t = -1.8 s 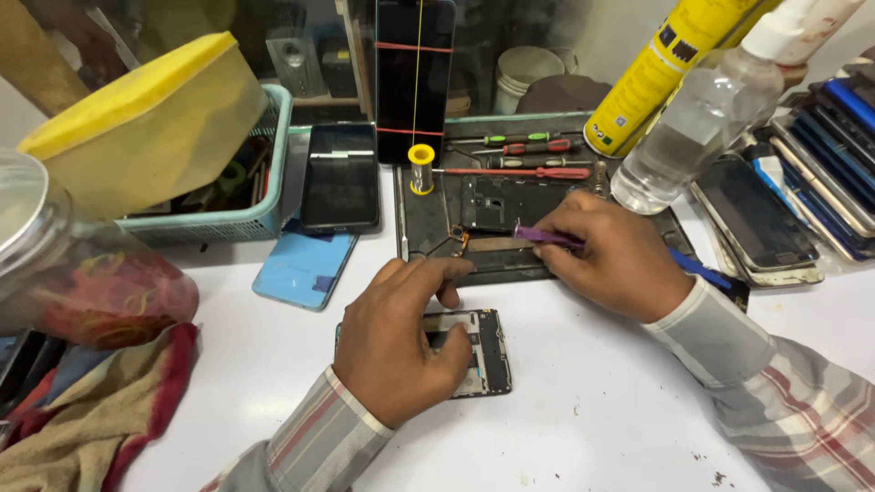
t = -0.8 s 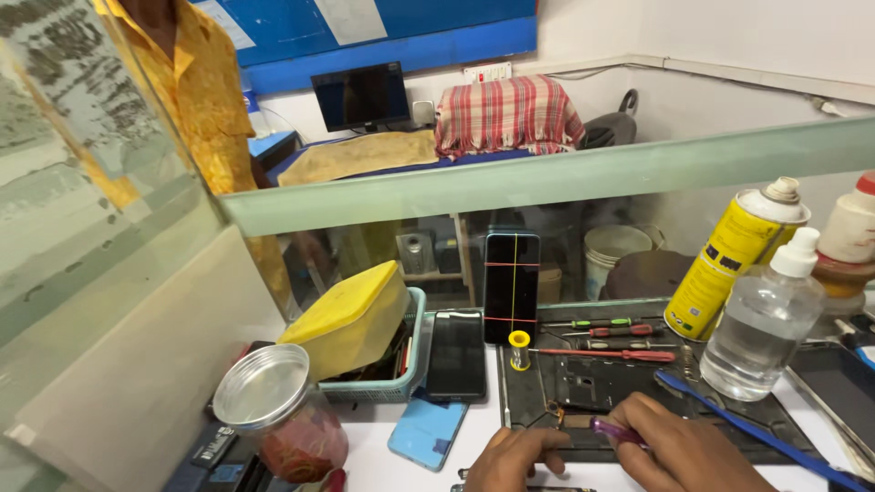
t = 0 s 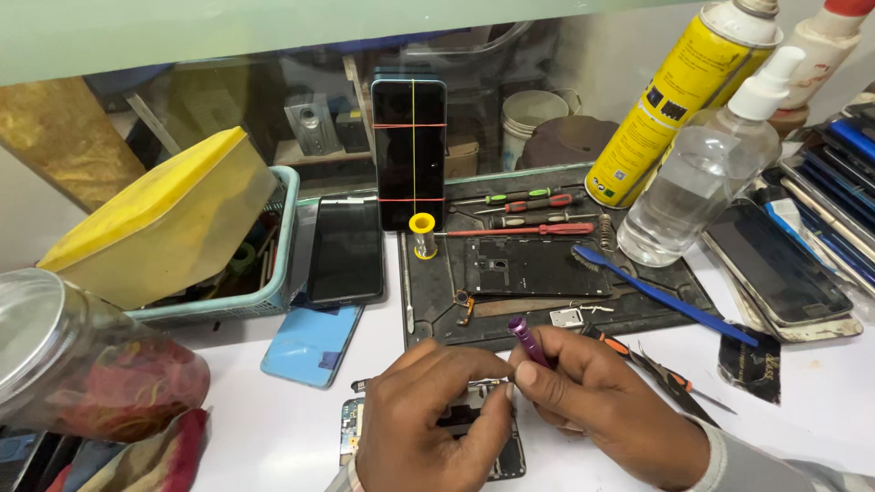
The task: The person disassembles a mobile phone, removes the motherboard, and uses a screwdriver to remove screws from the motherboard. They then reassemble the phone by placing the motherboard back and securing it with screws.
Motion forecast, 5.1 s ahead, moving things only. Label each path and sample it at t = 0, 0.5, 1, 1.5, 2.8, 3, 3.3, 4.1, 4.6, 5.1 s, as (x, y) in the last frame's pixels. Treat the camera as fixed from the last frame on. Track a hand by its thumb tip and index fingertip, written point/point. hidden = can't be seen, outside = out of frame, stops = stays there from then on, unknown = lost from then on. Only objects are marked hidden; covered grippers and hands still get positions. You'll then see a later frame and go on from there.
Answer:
purple precision screwdriver: (530, 347) (533, 341) (548, 393) (561, 414) (539, 452) (536, 453) (539, 446) (600, 329) (568, 342) (568, 324)
left hand: (502, 399)/(503, 370) (494, 381)/(487, 373) (507, 388)/(507, 397) (506, 386)/(512, 396) (493, 483)/(483, 339) (496, 486)/(484, 339) (495, 484)/(481, 338) (485, 448)/(481, 399) (481, 442)/(486, 442) (496, 408)/(490, 404)
right hand: (522, 368)/(521, 386) (524, 366)/(511, 375) (533, 399)/(529, 377) (557, 406)/(533, 373) (557, 464)/(532, 443) (559, 461)/(535, 444) (556, 458)/(526, 444) (600, 313)/(562, 347) (556, 345)/(539, 363) (558, 315)/(543, 332)

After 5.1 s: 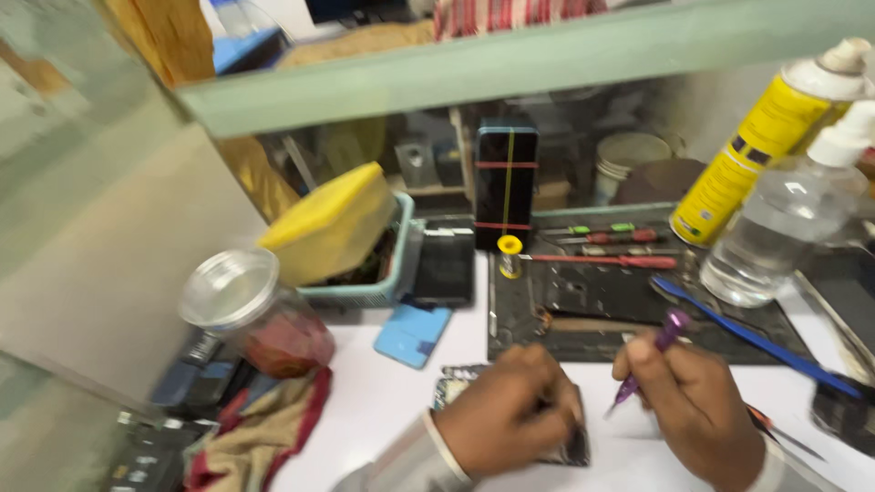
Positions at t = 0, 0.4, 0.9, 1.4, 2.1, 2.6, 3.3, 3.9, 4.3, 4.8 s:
purple precision screwdriver: (648, 361) (648, 383) (692, 397) (690, 433) (691, 441) (700, 433) (700, 430) (680, 406) (689, 379) (696, 376)
left hand: (566, 423)/(560, 419) (543, 379)/(539, 374) (533, 380)/(544, 371) (532, 381)/(542, 352) (532, 386)/(538, 358) (535, 393)/(540, 360) (540, 394)/(541, 359) (540, 395)/(532, 363) (545, 389)/(533, 360) (545, 389)/(536, 358)
right hand: (638, 349)/(621, 366) (651, 367)/(613, 393) (653, 402)/(634, 381) (643, 436)/(626, 402) (633, 438)/(620, 406) (644, 432)/(624, 406) (645, 431)/(622, 406) (629, 413)/(616, 391) (653, 379)/(624, 380) (663, 375)/(628, 379)

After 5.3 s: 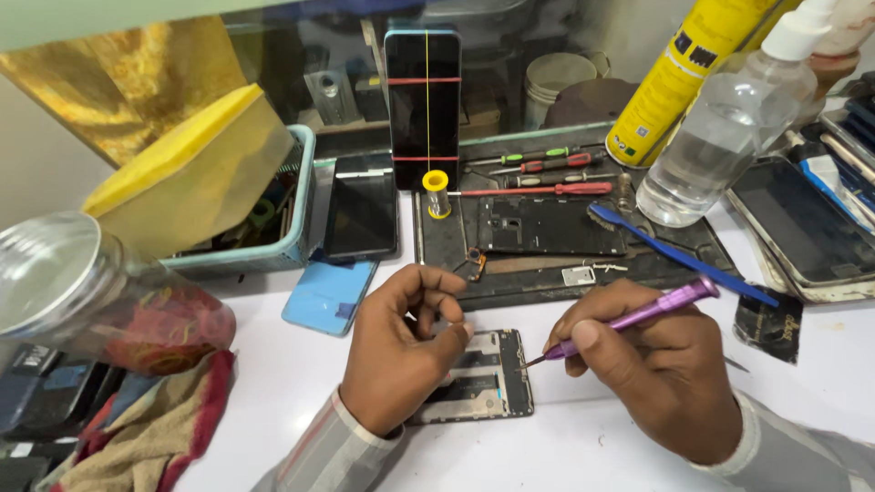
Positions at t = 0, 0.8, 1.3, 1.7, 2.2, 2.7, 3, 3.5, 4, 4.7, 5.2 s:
purple precision screwdriver: (623, 323) (569, 356) (564, 360) (562, 368) (557, 379) (533, 365) (528, 360) (526, 357) (552, 281) stops
left hand: (466, 335)/(462, 295) (484, 384)/(470, 326) (487, 383)/(473, 322) (489, 386)/(475, 325) (490, 387)/(477, 325) (515, 397)/(511, 355) (524, 384)/(514, 367) (518, 382)/(516, 362) (515, 350)/(512, 307) (501, 392)/(493, 337) (488, 431)/(495, 343)
right hand: (588, 332)/(567, 341) (531, 384)/(537, 384) (528, 386)/(533, 382) (527, 392)/(533, 387) (524, 400)/(530, 394) (511, 406)/(516, 371) (513, 424)/(507, 370) (554, 391)/(517, 315) (551, 319)/(550, 299) (537, 308)/(539, 292) (533, 316)/(538, 299)

